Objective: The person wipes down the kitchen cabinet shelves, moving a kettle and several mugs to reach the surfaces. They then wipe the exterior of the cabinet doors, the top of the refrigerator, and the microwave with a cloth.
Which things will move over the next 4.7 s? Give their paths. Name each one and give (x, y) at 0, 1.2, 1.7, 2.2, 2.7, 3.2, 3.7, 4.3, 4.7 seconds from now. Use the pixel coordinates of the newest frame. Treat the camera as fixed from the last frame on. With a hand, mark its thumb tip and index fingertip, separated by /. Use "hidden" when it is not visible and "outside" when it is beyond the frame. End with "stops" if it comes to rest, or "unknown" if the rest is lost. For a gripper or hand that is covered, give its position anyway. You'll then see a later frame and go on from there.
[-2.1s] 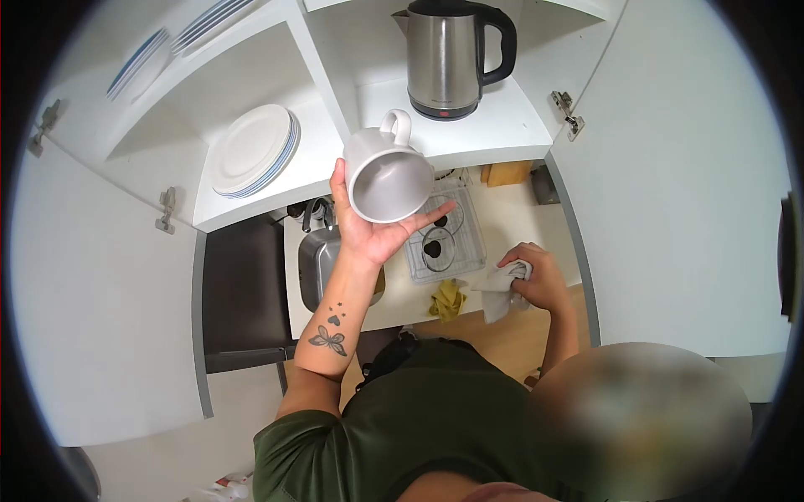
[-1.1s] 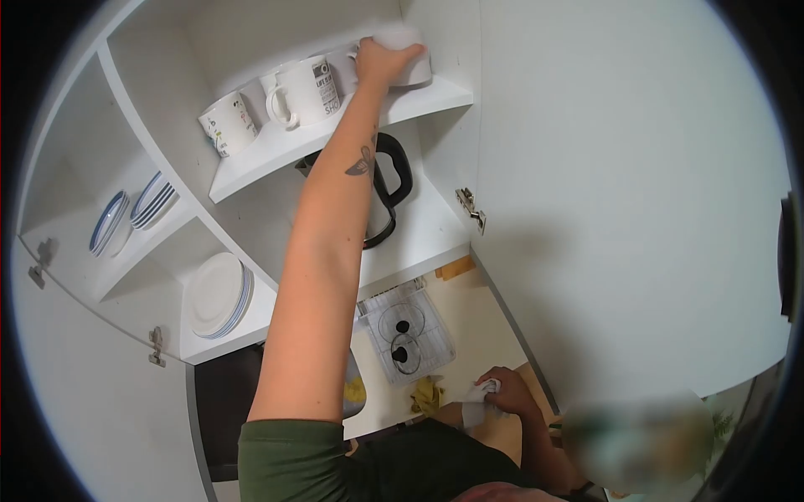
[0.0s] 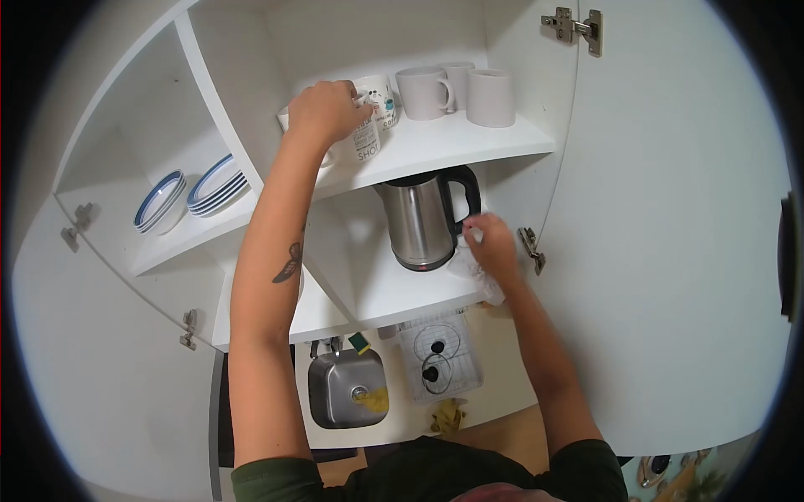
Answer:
plain pale grey mug: (423, 93) (397, 48) (417, 92) (416, 95) (411, 97) (422, 94) stops
white mug with black lettering and camera print: (357, 136) (334, 127) (334, 127) (334, 127) (334, 127) (334, 127) (334, 127) (352, 127) (358, 125)
left hand: (367, 112)/(350, 100) (417, 63)/(386, 28) (426, 81)/(405, 67) (430, 86)/(407, 77) (413, 82)/(401, 72) (420, 79)/(424, 71) (337, 45)/(348, 33) (321, 122)/(326, 102) (315, 87)/(317, 82)
right hand: (465, 230)/(470, 224) (455, 31)/(446, 33) (488, 28)/(489, 27) (479, 29)/(480, 29) (496, 61)/(506, 52) (479, 88)/(485, 73) (462, 82)/(458, 66) (350, 135)/(375, 77) (363, 134)/(386, 78)

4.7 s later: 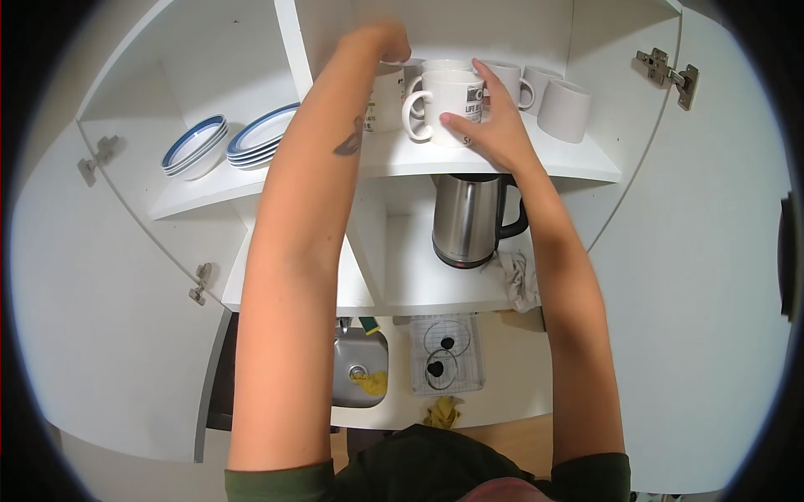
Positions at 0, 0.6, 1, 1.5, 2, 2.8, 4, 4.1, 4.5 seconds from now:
plain pale grey mug: hidden hidden (454, 10) (548, 76) (593, 157) (511, 99) (539, 111) (545, 114) (536, 106)
white mug with black lettering and camera print: (452, 108) (458, 107) (461, 106) (510, 139) (510, 139) (464, 111) (438, 105) stops
left hand: (394, 56)/(395, 51) (417, 68)/(405, 61) (422, 9)/(416, 8) (492, 111)/(504, 103) (543, 214)/(589, 187) (453, 116)/(457, 76) (540, 111)/(545, 79) (544, 100)/(549, 66) (409, 74)/(405, 65)

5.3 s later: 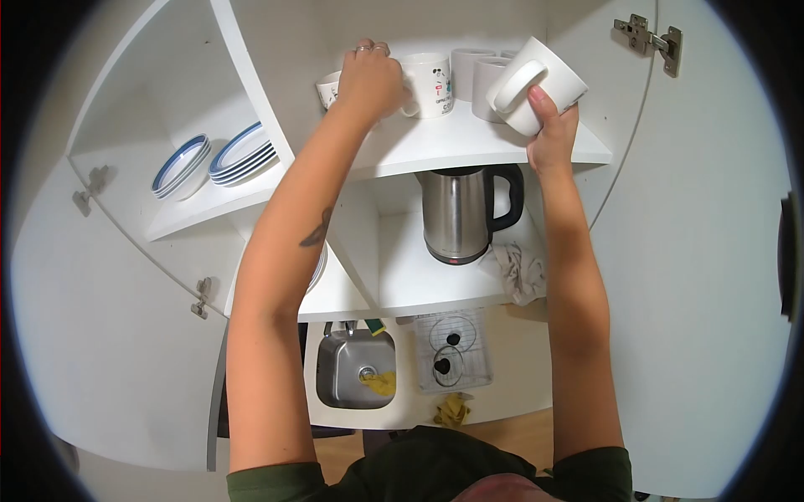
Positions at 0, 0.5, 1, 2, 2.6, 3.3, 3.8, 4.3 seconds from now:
white mug with black lettering and camera print: (540, 87) (541, 89) (547, 90) hidden (537, 82) (421, 90) stops
white mug with colorful coffee print: (332, 93) (332, 93) (332, 93) (332, 93) (332, 93) (346, 100) (352, 103) (359, 110)
white mug with colorful coffee print: (427, 85) (428, 78) (444, 119) (390, 80) (391, 90) stops
left hand: (397, 85)/(382, 73) (420, 91)/(421, 117) (406, 180)/(388, 180) (417, 86)/(420, 83) (433, 57)/(441, 26) (425, 95)/(426, 70) (362, 71)/(354, 67) (374, 112)/(367, 69)

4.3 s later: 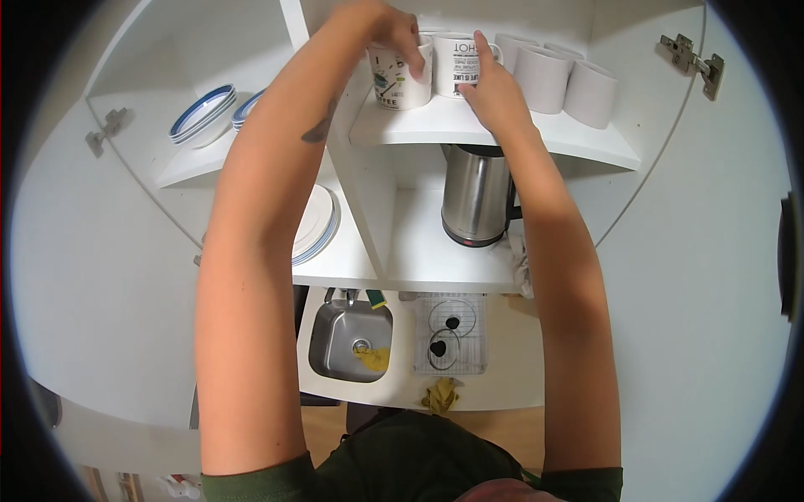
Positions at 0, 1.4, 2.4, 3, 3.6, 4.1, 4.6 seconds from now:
white cleaning cloth: (520, 264) (520, 264) (520, 264) (520, 264) (535, 265) (466, 209) (396, 115)
white mug with black lettering and camera print: (457, 65) (433, 75) (457, 67) (472, 70) stops
white mug with colorful coffee print: (400, 73) (373, 26) (396, 67) (420, 64) (412, 61) stops
left hand: (414, 78)/(410, 37) (386, 290)/(397, 243) (398, 63)/(401, 26) (437, 51)/(427, 34) (382, 319)/(378, 315) (342, 422)/(336, 415) (354, 420)/(356, 419)
right hand: (465, 85)/(480, 37) outside/(415, 4) (454, 49)/(460, 37) (474, 57)/(475, 41) (548, 251)/(549, 238) (488, 223)/(494, 197) (371, 98)/(378, 91)

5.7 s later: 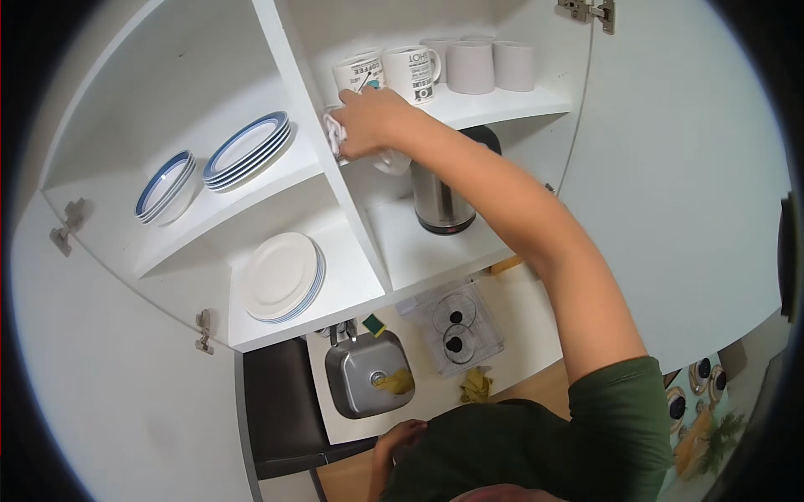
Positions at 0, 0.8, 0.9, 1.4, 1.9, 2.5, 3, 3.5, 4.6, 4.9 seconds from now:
white cleaning cloth: (352, 138) (563, 166) (550, 245) (431, 234) (333, 106) (441, 332) (348, 143) (375, 274) (473, 152) (551, 107)
left hand: (426, 426)/(425, 423) (414, 418)/(418, 414) (419, 396)/(424, 383) (446, 250)/(420, 209) (346, 115)/(345, 111) (417, 334)/(439, 307) (401, 292)/(331, 236) (348, 391)/(327, 366) (434, 352)/(431, 327) (438, 363)/(434, 342)
right hand: (367, 151)/(353, 128) (571, 156)/(571, 153) (560, 230)/(554, 221) (553, 302)/(543, 267) (559, 318)/(550, 303) (530, 325)/(519, 294) (338, 172)/(363, 111) (376, 281)/(380, 253) (475, 141)/(462, 110) (545, 93)/(545, 87)

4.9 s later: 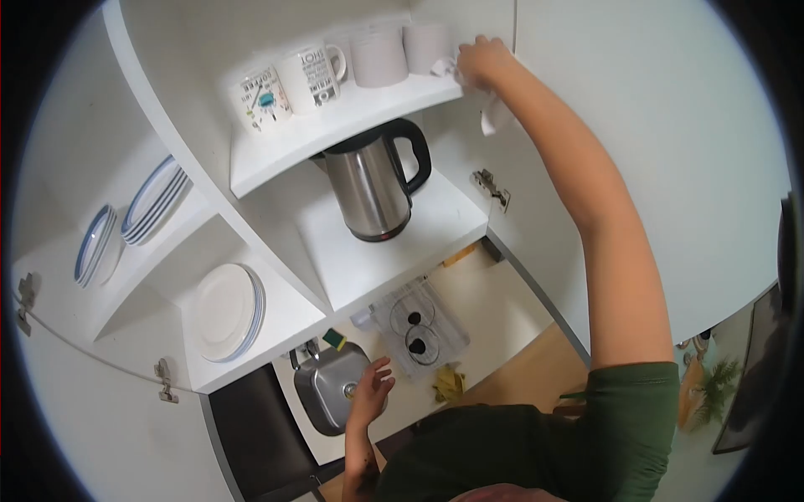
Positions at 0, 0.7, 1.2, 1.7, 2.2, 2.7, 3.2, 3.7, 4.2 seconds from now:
white cleaning cloth: (475, 85) (433, 360) (505, 72) (455, 45) (505, 241) (411, 111) (500, 178) outside hidden
left hand: (394, 381)/(386, 359) (441, 368)/(431, 334) (507, 79)/(497, 53) (458, 77)/(451, 45) (515, 245)/(506, 227) (457, 100)/(462, 80) (502, 179)/(503, 164) unknown
right hand: (468, 71)/(469, 64) (446, 370)/(428, 341) (740, 309)/(743, 279) (724, 327)/(727, 291) (716, 341)/(721, 307) (708, 342)/(722, 312) (717, 346)/(723, 309) (718, 330)/(713, 295) (721, 355)/(717, 291)

